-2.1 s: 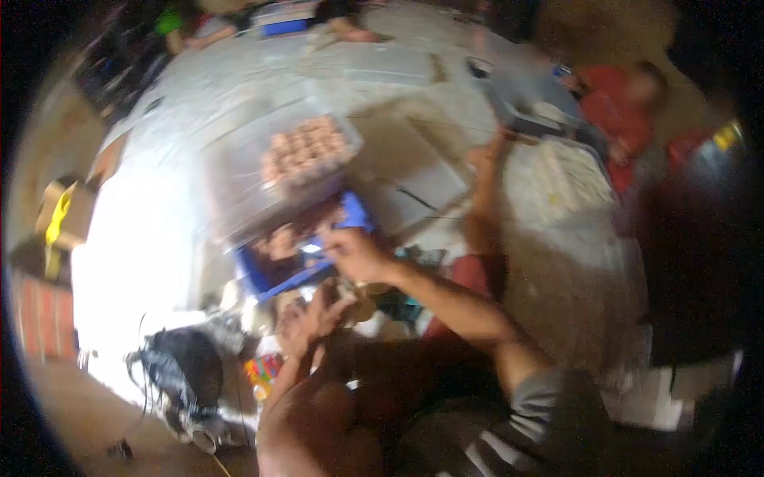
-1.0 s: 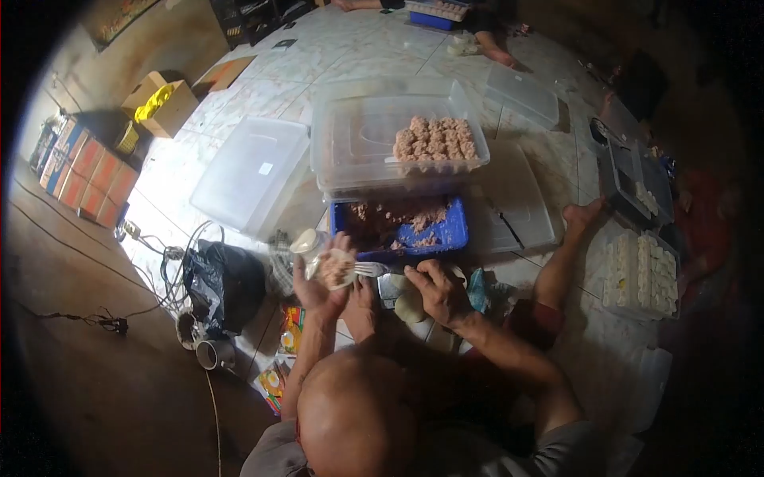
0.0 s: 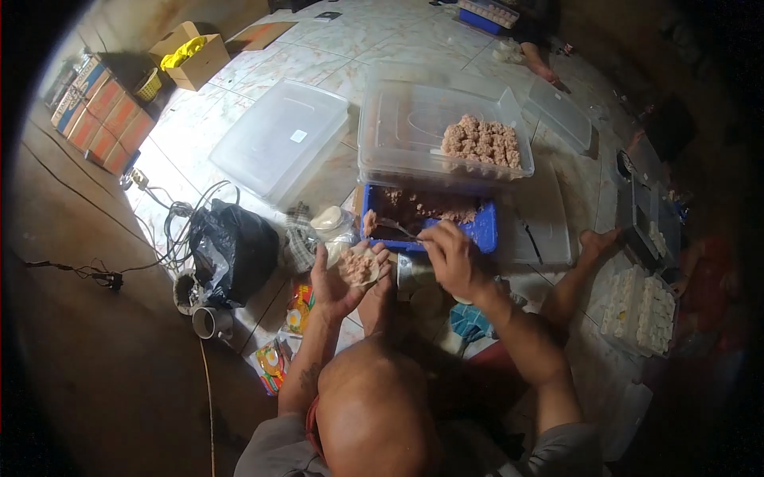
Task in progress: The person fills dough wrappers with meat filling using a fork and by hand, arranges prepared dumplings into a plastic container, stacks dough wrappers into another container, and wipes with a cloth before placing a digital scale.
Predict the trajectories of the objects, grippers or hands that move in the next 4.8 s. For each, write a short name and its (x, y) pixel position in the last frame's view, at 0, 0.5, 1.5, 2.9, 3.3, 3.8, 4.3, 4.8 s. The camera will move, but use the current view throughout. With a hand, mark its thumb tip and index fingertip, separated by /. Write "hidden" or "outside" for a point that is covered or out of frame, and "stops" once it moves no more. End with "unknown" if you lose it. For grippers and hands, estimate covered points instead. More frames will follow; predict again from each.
metal fork: (398, 228) (430, 273) (388, 245) (465, 272) (459, 269) (455, 286) (452, 292) (429, 292)
dough wrapper with meat filling: (358, 266) (387, 262) (359, 262) (424, 237) (414, 234) (407, 243) (399, 255) (407, 258)
left hand: (319, 243)/(369, 241) (349, 231)/(397, 237) (312, 246)/(360, 237) (450, 253)/(441, 232) (437, 248)/(433, 231) (443, 264)/(421, 225) (427, 277)/(418, 235) (439, 275)/(416, 243)
right hand: (432, 242)/(426, 239) (457, 287)/(452, 280) (421, 254)/(408, 246) (469, 287)/(464, 282) (463, 295)/(453, 290) (459, 301)/(450, 295) (456, 303)/(448, 298) (438, 310)/(435, 307)

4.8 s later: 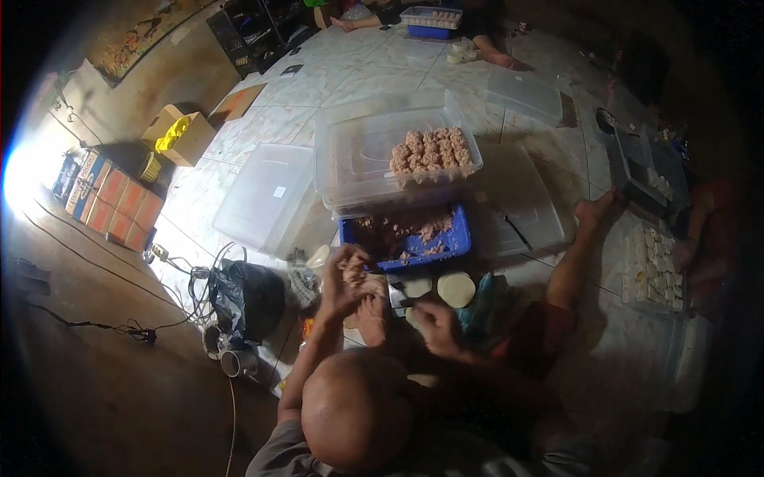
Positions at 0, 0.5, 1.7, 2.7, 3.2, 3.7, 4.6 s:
metal fork: (402, 302) (402, 282) (402, 280) (409, 272) (436, 259) (470, 291) hidden
dough wrapper with meat filling: (356, 274) (373, 273) (383, 273) (384, 269) (359, 255) (368, 287) (427, 218)
left hand: (385, 284)/(365, 260) (381, 279)/(374, 269) (397, 281)/(388, 254) (399, 279)/(390, 256) (385, 268)/(377, 245) (359, 286)/(367, 275) (385, 281)/(396, 256)
right hand: (414, 317)/(412, 315) (425, 287)/(420, 283) (427, 280)/(425, 276) (431, 279)/(429, 279) (459, 269)/(457, 263) (485, 300)/(488, 298) (431, 201)/(426, 191)

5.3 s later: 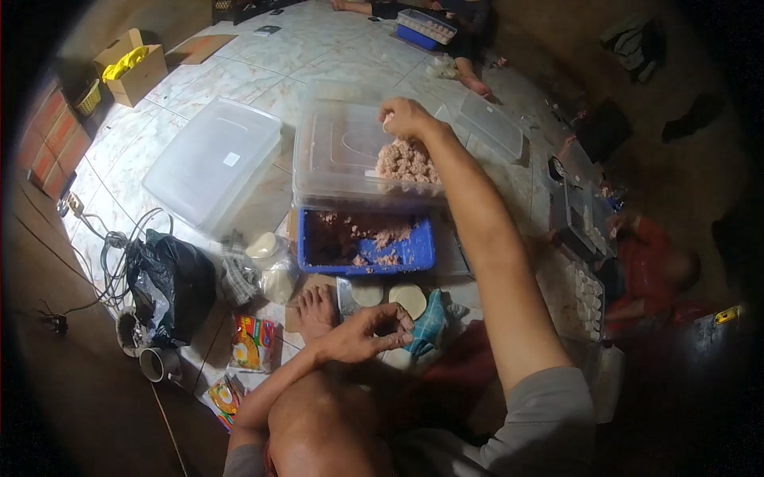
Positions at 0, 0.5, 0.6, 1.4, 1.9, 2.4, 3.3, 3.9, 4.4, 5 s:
dough wrapper with meat filling: (389, 122) (390, 138) (390, 138) hidden hidden hidden hidden hidden hidden hidden
clear plastic container of dumplings: (368, 155) (368, 155) (368, 155) (368, 155) (368, 155) (368, 155) (368, 155) (381, 150) (374, 150) (536, 77)
teal checked cloth: (429, 326) (429, 326) (429, 326) (438, 310) (426, 192) (457, 289) (503, 150) (522, 227) (475, 245) (475, 245)
left hand: (410, 340)/(409, 331) (397, 341)/(395, 331) (393, 339)/(391, 329) (408, 287)/(406, 259) (368, 238)/(365, 232) (341, 194)/(333, 189) (242, 60)/(238, 79) (313, 116)/(295, 130) (308, 134)/(292, 143) outside/(417, 4)
right hand: (390, 123)/(382, 119) (398, 106)/(395, 106) (432, 116)/(428, 121) (438, 302)/(448, 285) (439, 278)/(437, 249) (493, 292)/(464, 284) (502, 137)/(502, 148) (520, 228)/(525, 218) (454, 164)/(449, 153) (639, 97)/(646, 126)

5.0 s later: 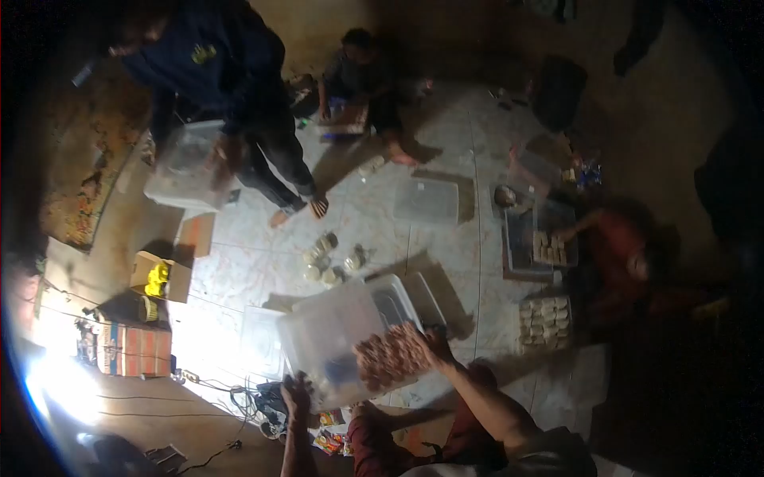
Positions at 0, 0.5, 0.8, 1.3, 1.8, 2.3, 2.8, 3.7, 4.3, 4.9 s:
clear plastic container of dumplings: (355, 342) (492, 233) (471, 140) (383, 32) (320, 45) (255, 50) (256, 49) (268, 74) (278, 88) (277, 96)
meat dumpling: hidden hidden hidden hidden (323, 12) (254, 45) (254, 44) (312, 91) (335, 102) hidden
left hand: (297, 375)/(299, 375) (450, 312)/(445, 295) (504, 156)/(491, 154) (393, 32)/(387, 36) (310, 50)/(314, 51) (233, 63)/(243, 60) (234, 54)/(239, 56) (249, 75)/(253, 77) (258, 93)/(262, 95) (255, 101)/(259, 102)
right hand: (413, 330)/(421, 346) (587, 216)/(574, 228) (550, 139)/(537, 151) (453, 15)/(451, 31) (330, 10)/(326, 10) (252, 46)/(257, 45) (254, 41)/(258, 43) (308, 92)/(315, 90) (332, 103)/(337, 102) (316, 117)/(319, 117)

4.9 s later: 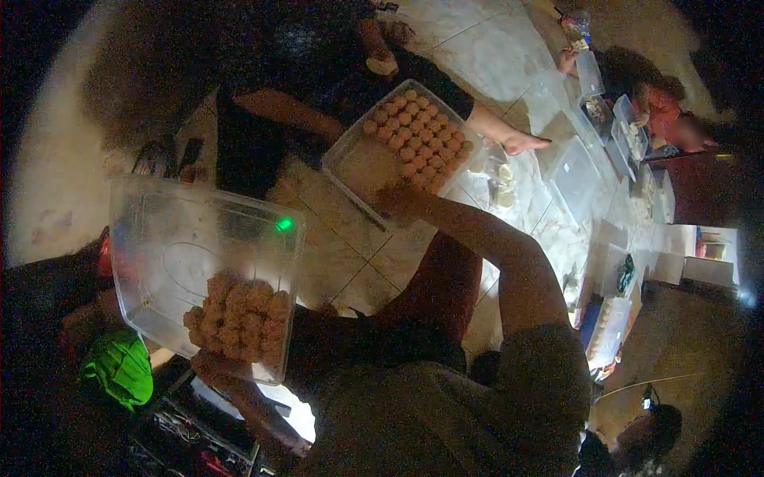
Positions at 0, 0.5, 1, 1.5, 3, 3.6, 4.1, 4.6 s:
clear plastic container of dumplings: (209, 277) (252, 239) (269, 243) (255, 247) (292, 245) (294, 252) (294, 260) (227, 284)
meat dumpling: hidden hidden hidden hidden (250, 295) (276, 286) (273, 270) (368, 185)
left hand: (199, 354)/(208, 342) (216, 318)/(229, 304) (226, 311)/(243, 300) (229, 306)/(246, 297) (242, 296)/(259, 283) (241, 301)/(248, 286) (262, 316)/(261, 308) (212, 354)/(213, 328)
right hand: (379, 210)/(374, 201) (360, 179)/(353, 161) (287, 274)/(280, 247) (277, 243)/(266, 216) (264, 279)/(226, 272) (282, 305)/(277, 297) (293, 284)/(277, 274) (359, 188)/(357, 176)

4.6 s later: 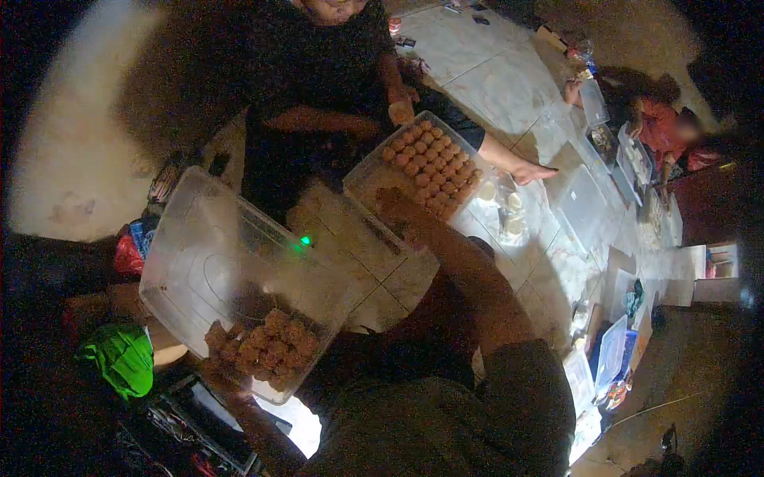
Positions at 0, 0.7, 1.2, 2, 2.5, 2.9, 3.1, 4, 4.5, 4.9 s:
clear plastic container of dumplings: (245, 284) (282, 268) (320, 257) (305, 278) (250, 292) (250, 289) (259, 281) (276, 260) (274, 248) (242, 265)
meat dumpling: hidden hidden (269, 290) (285, 232) (389, 171) (372, 192) hidden hidden hidden hidden
meat dumpling: hidden hidden hidden hidden hidden hidden hidden (295, 298) (318, 242) (370, 152)
left hand: (221, 349)/(225, 325) (259, 322)/(246, 309) (272, 296)/(268, 278) (257, 329)/(244, 311) (214, 359)/(213, 326) (210, 364)/(220, 324) (247, 345)/(236, 316) (243, 317)/(245, 295) (248, 304)/(254, 286) (230, 323)/(226, 304)
right hand: (377, 207)/(376, 196) (369, 197)/(365, 180) (287, 302)/(267, 288) (303, 252)/(284, 231) (386, 193)/(378, 180) (384, 194)/(377, 183) (376, 176)/(370, 162) (306, 306)/(297, 292) (320, 261)/(315, 240) (358, 155)/(365, 145)

